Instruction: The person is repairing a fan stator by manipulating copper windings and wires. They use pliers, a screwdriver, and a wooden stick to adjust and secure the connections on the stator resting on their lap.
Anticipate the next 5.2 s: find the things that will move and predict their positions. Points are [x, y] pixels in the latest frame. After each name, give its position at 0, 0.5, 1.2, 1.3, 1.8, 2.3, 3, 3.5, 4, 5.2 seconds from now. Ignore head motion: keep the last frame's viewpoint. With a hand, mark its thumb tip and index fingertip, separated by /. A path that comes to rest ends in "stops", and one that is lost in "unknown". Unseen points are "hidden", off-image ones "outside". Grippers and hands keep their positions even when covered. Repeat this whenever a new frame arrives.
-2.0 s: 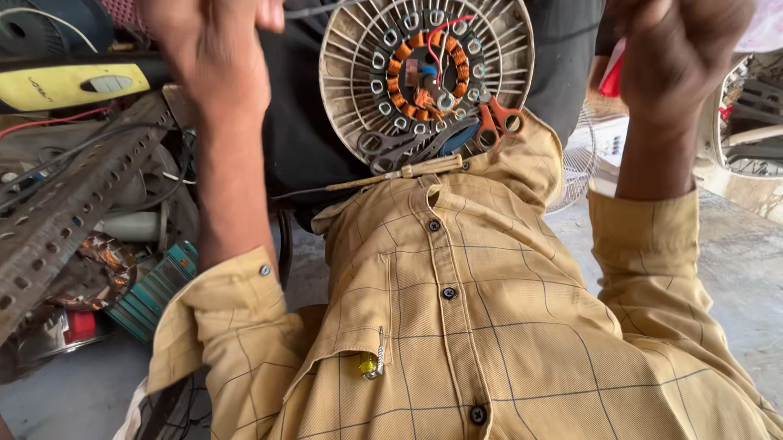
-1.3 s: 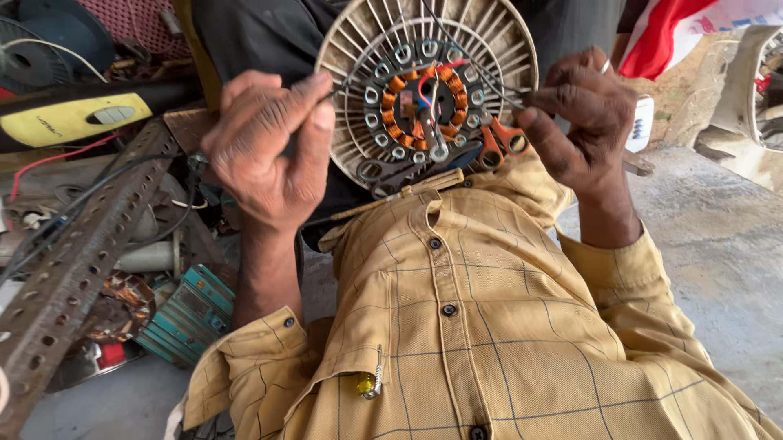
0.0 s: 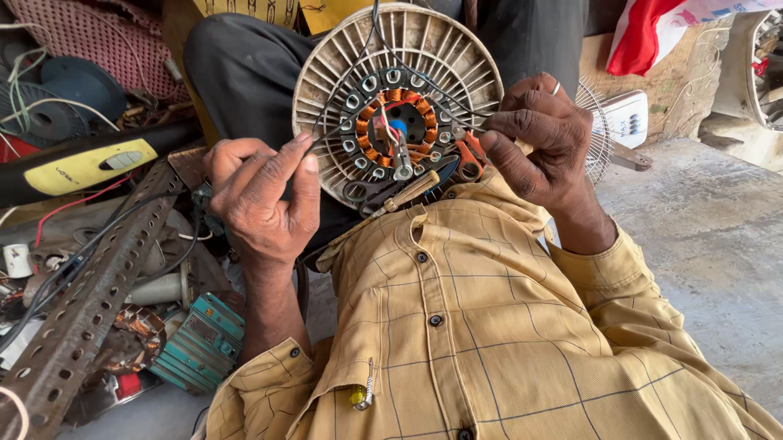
black two-lead wire: [374, 29] [417, 7] [463, 3] [454, 19] [408, 36] [394, 34] [384, 54] [379, 66] [388, 59] [390, 68]
left hand: [311, 153]/[307, 135] [355, 135]/[341, 117] [388, 130]/[380, 118] [384, 137]/[376, 125] [331, 143]/[320, 133] [316, 154]/[309, 146] [303, 156]/[296, 147] [344, 187]/[337, 174] [338, 178]/[332, 167] [329, 183]/[321, 174]
right hand: [487, 137]/[488, 127] [539, 110]/[535, 119] [527, 124]/[527, 116] [522, 128]/[524, 122] [500, 128]/[504, 124] [480, 131]/[483, 126] [473, 139]/[475, 134] [474, 137]/[480, 133] [490, 138]/[496, 130] [499, 144]/[503, 137]

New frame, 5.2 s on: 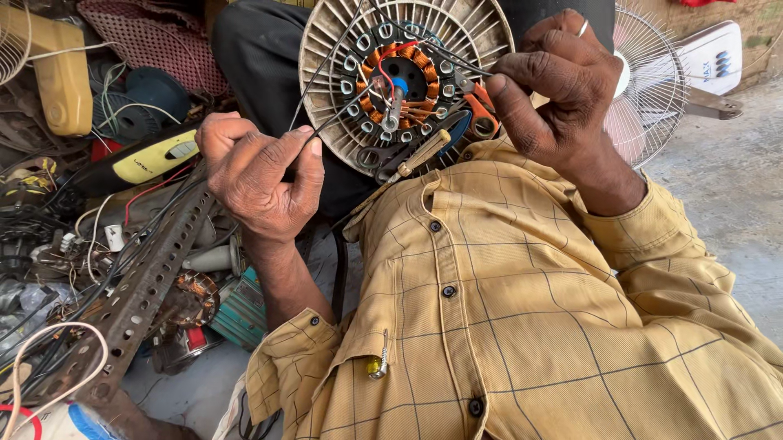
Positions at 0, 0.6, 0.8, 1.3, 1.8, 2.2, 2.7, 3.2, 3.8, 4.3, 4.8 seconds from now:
black two-lead wire: [362, 6] outside outside outside outside [383, 0] [370, 14] [359, 29] [361, 38] [373, 53] [371, 56]
left hand: [320, 140]/[310, 130] [323, 133]/[313, 125] [322, 132]/[314, 125] [324, 126]/[316, 119] [356, 110]/[345, 96] [382, 112]/[367, 97] [340, 129]/[330, 121] [341, 123]/[333, 116] [335, 104]/[327, 99] stops
right hand: [495, 77]/[499, 68] [498, 81]/[502, 70] [499, 81]/[502, 70] [510, 75]/[513, 68] [510, 75]/[515, 72] [512, 77]/[514, 74] [514, 70]/[516, 66] [519, 65]/[526, 59] [543, 54]/[540, 65] [494, 87]/[503, 89] [479, 87]/[486, 82]

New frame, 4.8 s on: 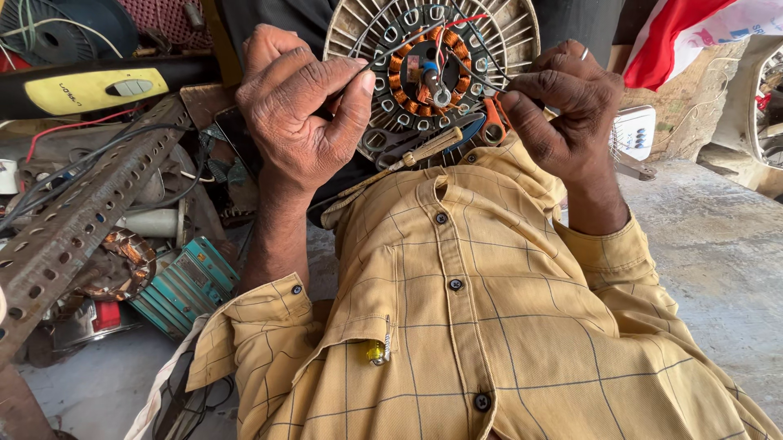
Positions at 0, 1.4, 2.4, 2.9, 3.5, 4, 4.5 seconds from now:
black two-lead wire: [416, 32] [387, 16] [384, 18] [383, 18] [371, 22] [373, 20] [514, 66]
left hand: [370, 74]/[364, 63] [353, 58]/[344, 53] [351, 58]/[341, 56] [346, 60]/[338, 60] [377, 108]/[367, 95] [371, 95]/[361, 84] [314, 51]/[326, 43]
right hand: [508, 97]/[514, 94] [500, 103]/[504, 93] [533, 77]/[529, 84] [517, 81]/[518, 78] [517, 82]/[518, 78] [517, 82]/[518, 79] [587, 47]/[565, 47]

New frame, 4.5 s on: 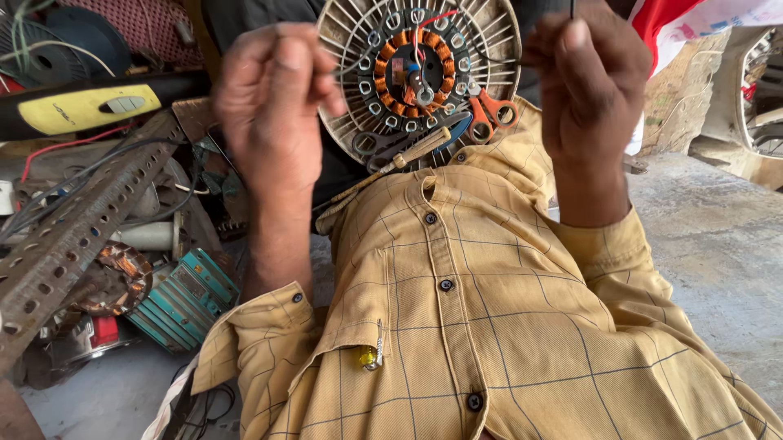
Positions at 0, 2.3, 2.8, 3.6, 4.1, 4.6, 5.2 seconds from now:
black two-lead wire: [502, 61] [313, 1] [230, 13] hidden hidden hidden hidden
fan stator with copper windings: [414, 72] [414, 72] [414, 72] [414, 72] [422, 99] [425, 72] [427, 82]
orange-handled scissors: [486, 112] [486, 112] [486, 112] [486, 112] [489, 115] [523, 115] [500, 101]
left hand: [300, 55]/[312, 47] [109, 14]/[129, 27] outside [380, 105]/[382, 94] [413, 121]/[403, 92] [436, 84]/[432, 60] [407, 128]/[389, 103]

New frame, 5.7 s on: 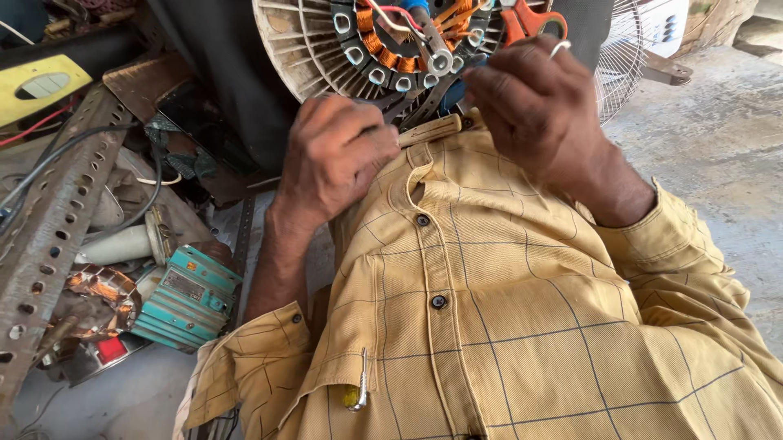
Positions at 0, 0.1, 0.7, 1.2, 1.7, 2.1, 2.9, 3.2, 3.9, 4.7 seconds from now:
fan stator with copper windings: [414, 18] [414, 18] [412, 33] [411, 20] [414, 20] [416, 31] [423, 70] [428, 69] [429, 61] [431, 54]
left hand: [393, 134]/[394, 125] [384, 86]/[384, 74] [398, 72]/[409, 50] [397, 68]/[409, 44] [403, 41]/[396, 5] [427, 50]/[421, 28] [412, 108]/[416, 51] [411, 100]/[415, 49] [411, 103]/[418, 57] [409, 99]/[409, 53]
right hand: [467, 96]/[470, 81] [479, 72]/[481, 60] [443, 112]/[467, 8] [436, 99]/outside [430, 53]/[447, 8] [408, 57]/[421, 13] [447, 116]/[452, 51] [443, 99]/[439, 54] unknown

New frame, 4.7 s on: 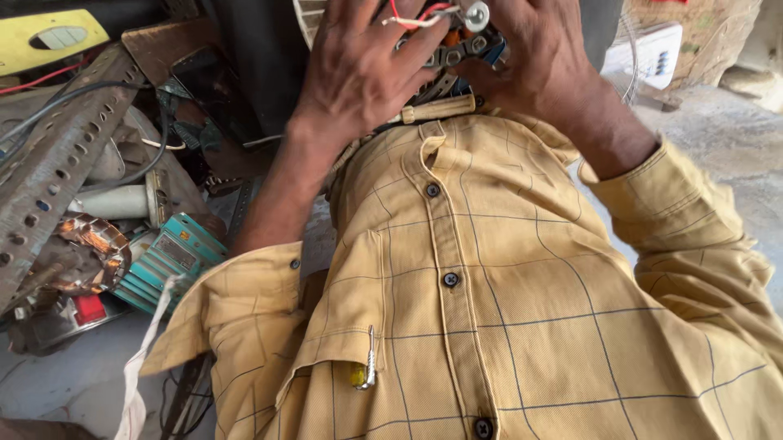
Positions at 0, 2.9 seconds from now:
fan stator with copper windings: [450, 24] outside
screwdriver with pale wooden-coloured handle: [421, 112] [472, 196]
left hand: [421, 77]/[427, 25] [468, 80]/[463, 66]

